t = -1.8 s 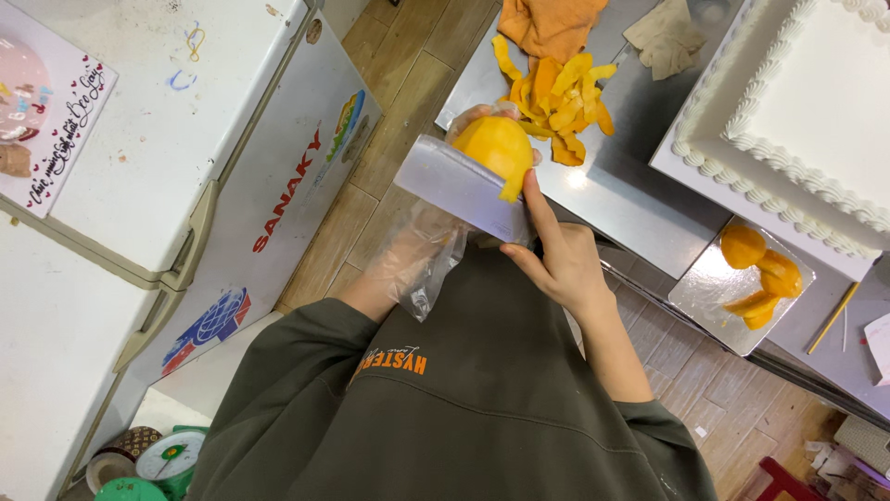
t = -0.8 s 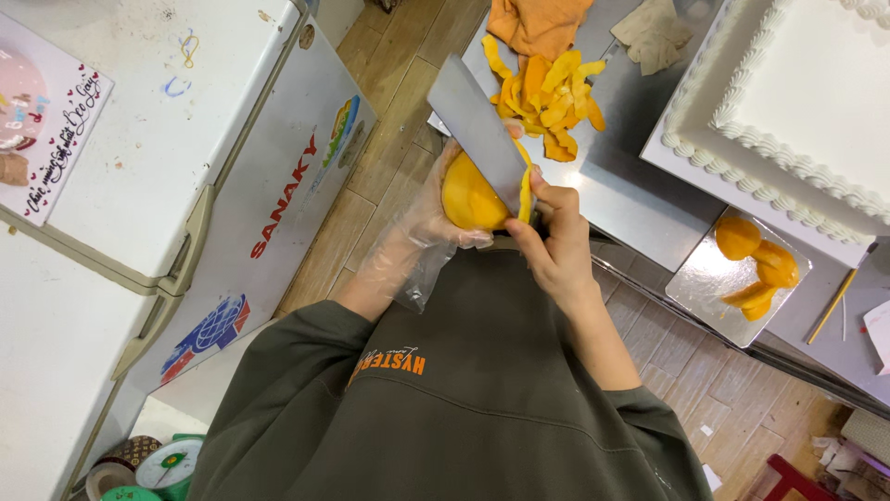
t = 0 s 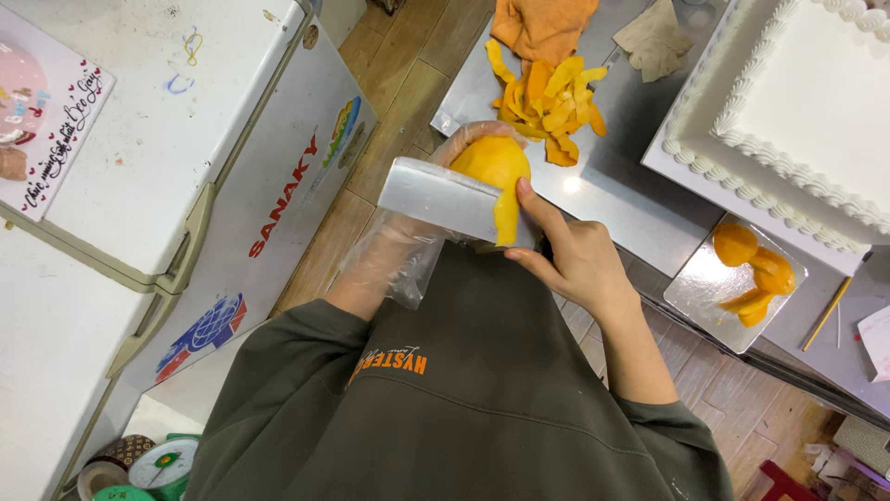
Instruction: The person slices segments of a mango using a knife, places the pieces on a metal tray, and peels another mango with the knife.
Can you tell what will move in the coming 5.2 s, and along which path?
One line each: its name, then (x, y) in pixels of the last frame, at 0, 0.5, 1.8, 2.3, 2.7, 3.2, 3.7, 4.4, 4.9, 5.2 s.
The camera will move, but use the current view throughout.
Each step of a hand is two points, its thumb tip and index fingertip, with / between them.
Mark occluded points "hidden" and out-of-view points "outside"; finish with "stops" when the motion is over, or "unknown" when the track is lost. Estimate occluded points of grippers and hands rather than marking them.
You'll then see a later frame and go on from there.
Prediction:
broad-bladed kitchen knife: (459, 203) (470, 219) (582, 206) (539, 84) (461, 185) (456, 201) (476, 160) (444, 155) (456, 188) (451, 166)
peeled yellow mango: (491, 170) (493, 188) (492, 192) (476, 148) (488, 144) (480, 151) (496, 169) (499, 144) (485, 157) (495, 166)
left hand: (499, 217)/(505, 131) (480, 247)/(513, 156) (486, 256)/(531, 163) (456, 157)/(483, 108) (456, 162)/(462, 148) (491, 195)/(496, 140) (488, 197)/(503, 120) (498, 212)/(507, 96) (494, 197)/(501, 119) (504, 228)/(508, 129)
right hand: (507, 255)/(528, 182) (522, 269)/(538, 185) (573, 216)/(578, 177) (553, 162)/(583, 100) (495, 240)/(529, 163) (506, 249)/(530, 184) (504, 237)/(548, 184) (500, 214)/(523, 159) (505, 247)/(528, 167) (511, 228)/(537, 171)

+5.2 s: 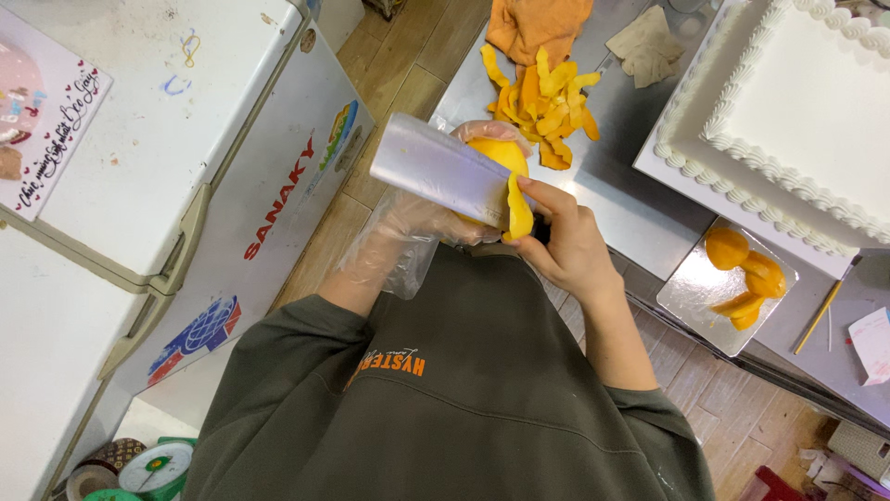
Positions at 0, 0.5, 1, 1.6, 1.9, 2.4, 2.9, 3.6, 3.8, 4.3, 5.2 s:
broad-bladed kitchen knife: (448, 174) (559, 68) (535, 116) (450, 184) (470, 191) (560, 86) (558, 123) (665, 299) (651, 314) (678, 394) (710, 380)
peeled yellow mango: (491, 174) (487, 171) (475, 148) (494, 156) (490, 187) (457, 163) (458, 218) (603, 277) (666, 284) (730, 320) (711, 307)
left hand: (501, 235)/(503, 137) (490, 215)/(508, 129) (478, 184)/(479, 97) (496, 189)/(502, 117) (462, 222)/(501, 152) (423, 173)/(488, 105) (425, 180)/(484, 179) (598, 244)/(618, 248) (649, 264)/(677, 247) (724, 288)/(776, 300) (658, 345)/(675, 340)
right hand: (508, 235)/(533, 178) (569, 170)/(592, 102) (548, 193)/(595, 125) (492, 245)/(538, 164) (507, 253)/(541, 165) (564, 167)/(592, 124) (545, 169)/(587, 136) (632, 357)/(658, 323) (650, 381)/(667, 351) (692, 445)/(718, 424) (719, 436)/(751, 418)

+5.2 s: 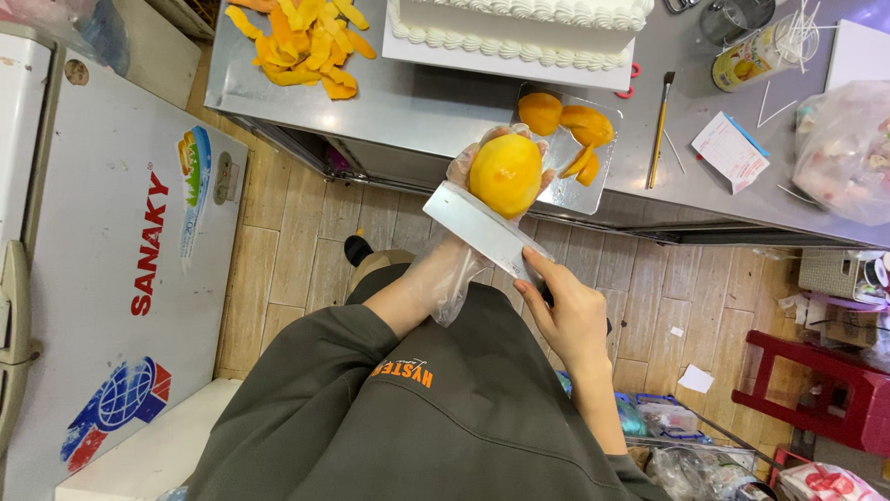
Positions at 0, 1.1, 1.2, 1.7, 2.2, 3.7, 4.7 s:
broad-bladed kitchen knife: (487, 232) (468, 246) (466, 246) (483, 253) (460, 225) (514, 170) (549, 195)
peeled yellow mango: (505, 174) (499, 205) (496, 203) (483, 189) (499, 199) (481, 185) (494, 168)
round yellow mango slice: hidden hidden hidden hidden hidden (519, 183) (534, 164)
left hand: (472, 230)/(494, 221) (472, 176)/(512, 156) (472, 178)/(514, 157) (452, 160)/(488, 135) (474, 172)/(507, 155) (464, 152)/(489, 154) (491, 165)/(496, 158)
right hand: (517, 283)/(531, 251) (500, 289)/(546, 223) (500, 290)/(547, 221) (511, 294)/(554, 230) (493, 271)/(547, 205) (528, 213)/(546, 178) (561, 220)/(570, 194)

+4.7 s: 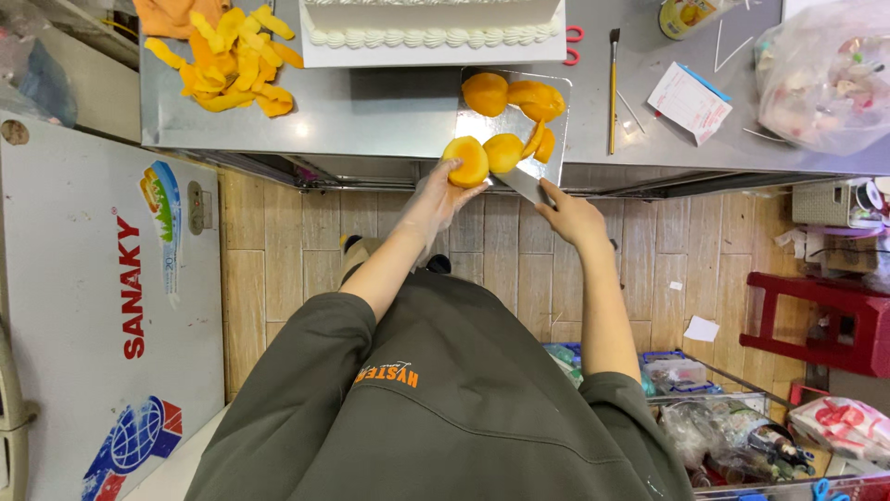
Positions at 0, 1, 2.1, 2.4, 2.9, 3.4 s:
broad-bladed kitchen knife: (521, 182) (561, 215) (547, 195) (522, 162) (517, 166) (539, 165)
peeled yellow mango: (464, 161) (397, 110) (372, 107) stops
round yellow mango slice: (502, 153) (523, 154) (500, 158) (500, 162) stops
left hand: (459, 160)/(465, 151) (401, 100)/(390, 92) (493, 180)/(506, 167) (494, 186)/(505, 162) (494, 194)/(497, 172) (502, 191)/(503, 162)
right hand: (536, 207)/(542, 179) (562, 257)/(574, 236) (560, 235)/(561, 222) (537, 218)/(542, 180) (543, 222)/(540, 186) (553, 216)/(560, 181)

